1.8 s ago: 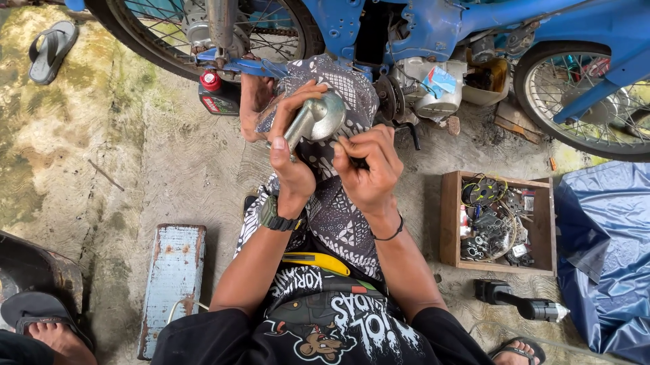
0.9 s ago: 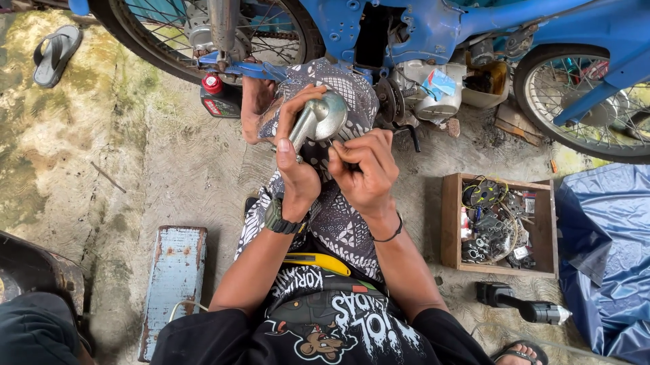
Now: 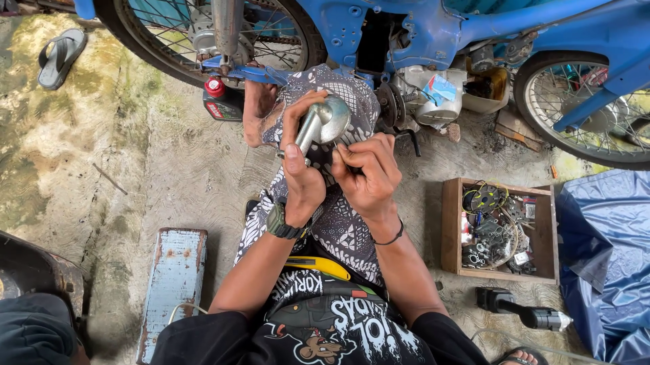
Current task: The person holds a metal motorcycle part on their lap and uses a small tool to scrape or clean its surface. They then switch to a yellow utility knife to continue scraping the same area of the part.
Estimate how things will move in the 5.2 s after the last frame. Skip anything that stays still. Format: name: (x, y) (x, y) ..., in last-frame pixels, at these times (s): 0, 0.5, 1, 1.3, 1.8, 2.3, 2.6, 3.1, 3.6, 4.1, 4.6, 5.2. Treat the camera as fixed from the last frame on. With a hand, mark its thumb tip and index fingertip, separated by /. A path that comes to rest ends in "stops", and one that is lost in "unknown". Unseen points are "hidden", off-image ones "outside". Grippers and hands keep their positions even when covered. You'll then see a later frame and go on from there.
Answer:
silver metal intake manifold: (322, 122) (324, 122) (325, 121) (326, 121) (327, 120) (329, 120) (330, 119) (330, 145) (343, 208) (333, 206) stops
small thin metal scraper blade: (335, 144) (336, 145) (333, 145) (337, 144) (335, 144) (338, 145) (340, 143) (360, 152) (362, 179) (363, 204) (362, 198) (362, 194)
left hand: (291, 143)/(321, 101) (294, 144)/(322, 100) (294, 145)/(321, 99) (297, 145)/(322, 100) (301, 147)/(320, 98) (306, 149)/(321, 98) (307, 150)/(322, 98) (282, 168)/(327, 120) (368, 219)/(353, 169) (358, 206)/(352, 181) (351, 190)/(350, 184) (335, 197)/(351, 187)
right hand: (338, 148)/(337, 153) (337, 148)/(337, 153) (335, 150)/(335, 156) (340, 148)/(339, 152) (339, 146)/(339, 152) (341, 145)/(340, 151) (341, 144)/(340, 152) (364, 156)/(365, 152) (366, 188)/(366, 191) (373, 198)/(368, 200) (376, 194)/(371, 198) (372, 192)/(367, 199)

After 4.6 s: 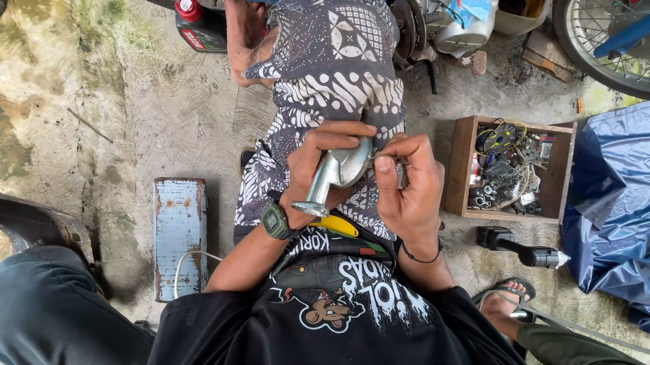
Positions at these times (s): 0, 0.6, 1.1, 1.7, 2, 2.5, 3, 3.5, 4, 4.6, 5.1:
left hand: (362, 152)/(359, 143) (342, 164)/(360, 146) (357, 152)/(361, 143) (359, 155)/(357, 143) (359, 159)/(359, 143) (357, 173)/(360, 147) (362, 157)/(363, 148) (362, 148)/(366, 145) (362, 167)/(363, 142) (361, 153)/(363, 138) (362, 156)/(360, 138)
right hand: (391, 154)/(384, 157) (385, 150)/(378, 158) (377, 165)/(373, 171) (380, 168)/(374, 173) (384, 167)/(380, 170) (382, 161)/(380, 170) (378, 174)/(379, 178) (383, 169)/(383, 170) (387, 167)/(384, 170) (387, 164)/(383, 169) (387, 160)/(385, 166)

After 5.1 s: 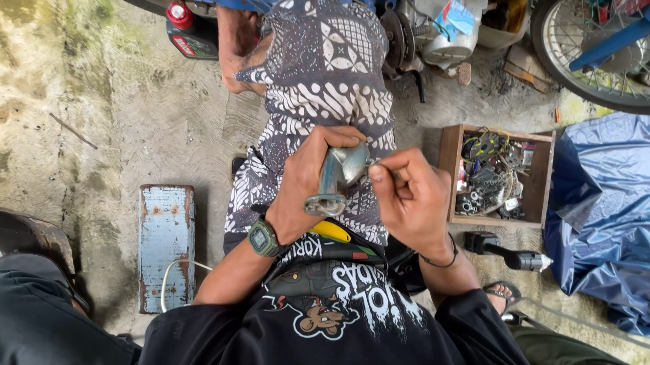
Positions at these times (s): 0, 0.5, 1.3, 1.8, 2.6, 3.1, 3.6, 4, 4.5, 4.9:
silver metal intake manifold: (339, 172) (336, 172) (335, 172) (339, 171) (356, 128) (349, 143) (383, 198) (380, 233) (371, 248) (371, 248)
yellow utility knife: (327, 229) (327, 229) (327, 229) (327, 229) (291, 233) (333, 237) (437, 185) (406, 163) (390, 167) (380, 165)
small thin metal scraper blade: (372, 163) (369, 162) (360, 171) (369, 163) hidden hidden hidden hidden hidden hidden
left hand: (354, 162)/(352, 145) (350, 167)/(350, 145) (340, 169)/(346, 143) (353, 162)/(348, 141) (320, 133)/(368, 78) (311, 132)/(344, 61) (369, 213)/(372, 203) (370, 243)/(369, 223) (336, 143)/(349, 134) (365, 120)/(376, 117)
right hand: (378, 167)/(376, 173) (376, 166)/(372, 171) (368, 175)/(367, 179) (381, 166)/(372, 170) (295, 242)/(302, 234) (328, 227)/(327, 227) (465, 133)/(442, 139) (424, 118)/(409, 127) (405, 124)/(389, 135) (391, 125)/(380, 134)

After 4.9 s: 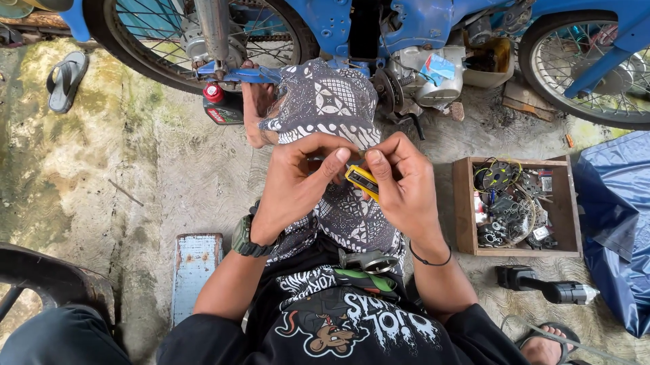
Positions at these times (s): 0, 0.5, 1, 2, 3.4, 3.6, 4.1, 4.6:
yellow utility knife: (365, 184) (358, 179) (369, 178) (364, 175) (359, 179) (359, 179) (364, 172) (366, 168)
left hand: (348, 150)/(358, 147) (345, 144)/(346, 146) (320, 139)/(322, 142) (320, 141)/(320, 143) (328, 145)/(325, 149) (328, 145)/(324, 150) (333, 151)/(328, 153) (318, 143)/(321, 131)
right hand: (373, 153)/(367, 162) (364, 150)/(353, 156) (378, 142)/(362, 157) (365, 154)/(353, 154) (367, 183)/(349, 151) (366, 183)/(349, 153) (362, 173)/(346, 151) (358, 165)/(350, 155)

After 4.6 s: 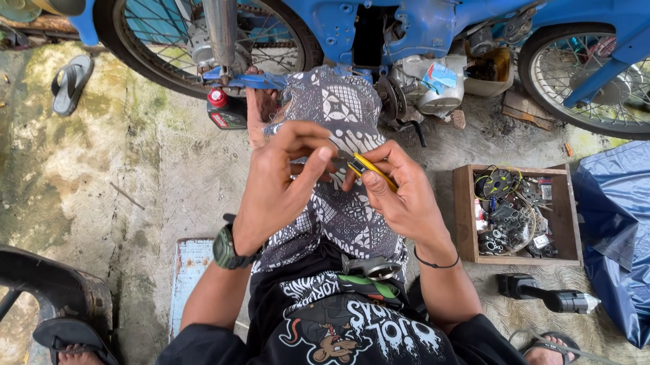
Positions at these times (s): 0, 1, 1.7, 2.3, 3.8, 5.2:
silver metal intake manifold: (375, 268) (387, 275) (326, 145) (324, 110) (321, 142) (338, 146)
yellow utility knife: (373, 173) (442, 177) (441, 159) (417, 143) (418, 179) (428, 134)
left hand: (325, 148)/(328, 136) (383, 263)/(377, 264) (321, 145)/(311, 108) (311, 105)/(331, 73) (316, 126)/(328, 117) (328, 137)/(350, 123)
right hand: (364, 170)/(356, 161) (450, 167)/(465, 162) (445, 166)/(464, 120) (395, 173)/(454, 97) (379, 153)/(393, 145) (393, 100)/(383, 95)

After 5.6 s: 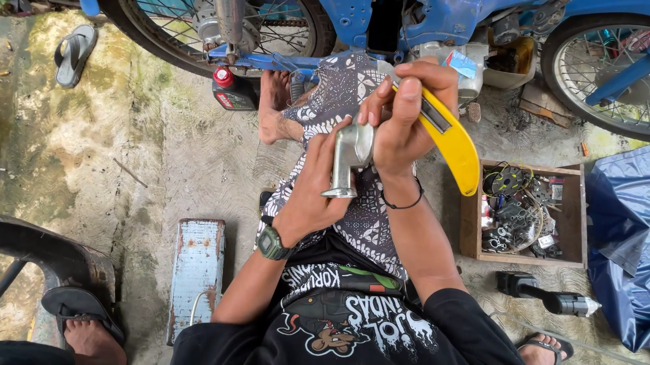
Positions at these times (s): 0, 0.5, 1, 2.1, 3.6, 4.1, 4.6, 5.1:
silver metal intake manifold: (351, 152) (339, 163) (329, 173) (336, 172) (337, 169) (338, 168) (338, 166) (332, 166)
yellow utility knife: (448, 135) (453, 161) (429, 201) (432, 201) (442, 194) (437, 198) stops
left hand: (348, 181)/(345, 123) (362, 158)/(360, 132) (348, 159)/(352, 151) (362, 153)/(363, 154) (353, 153)/(363, 150) stops
right hand: (412, 83)/(401, 78) (412, 121)/(425, 114) (380, 170)/(396, 169) (381, 157)/(389, 157) (378, 157)/(392, 164) (375, 160)/(391, 168) (374, 164)/(389, 170) (370, 164)/(386, 172)

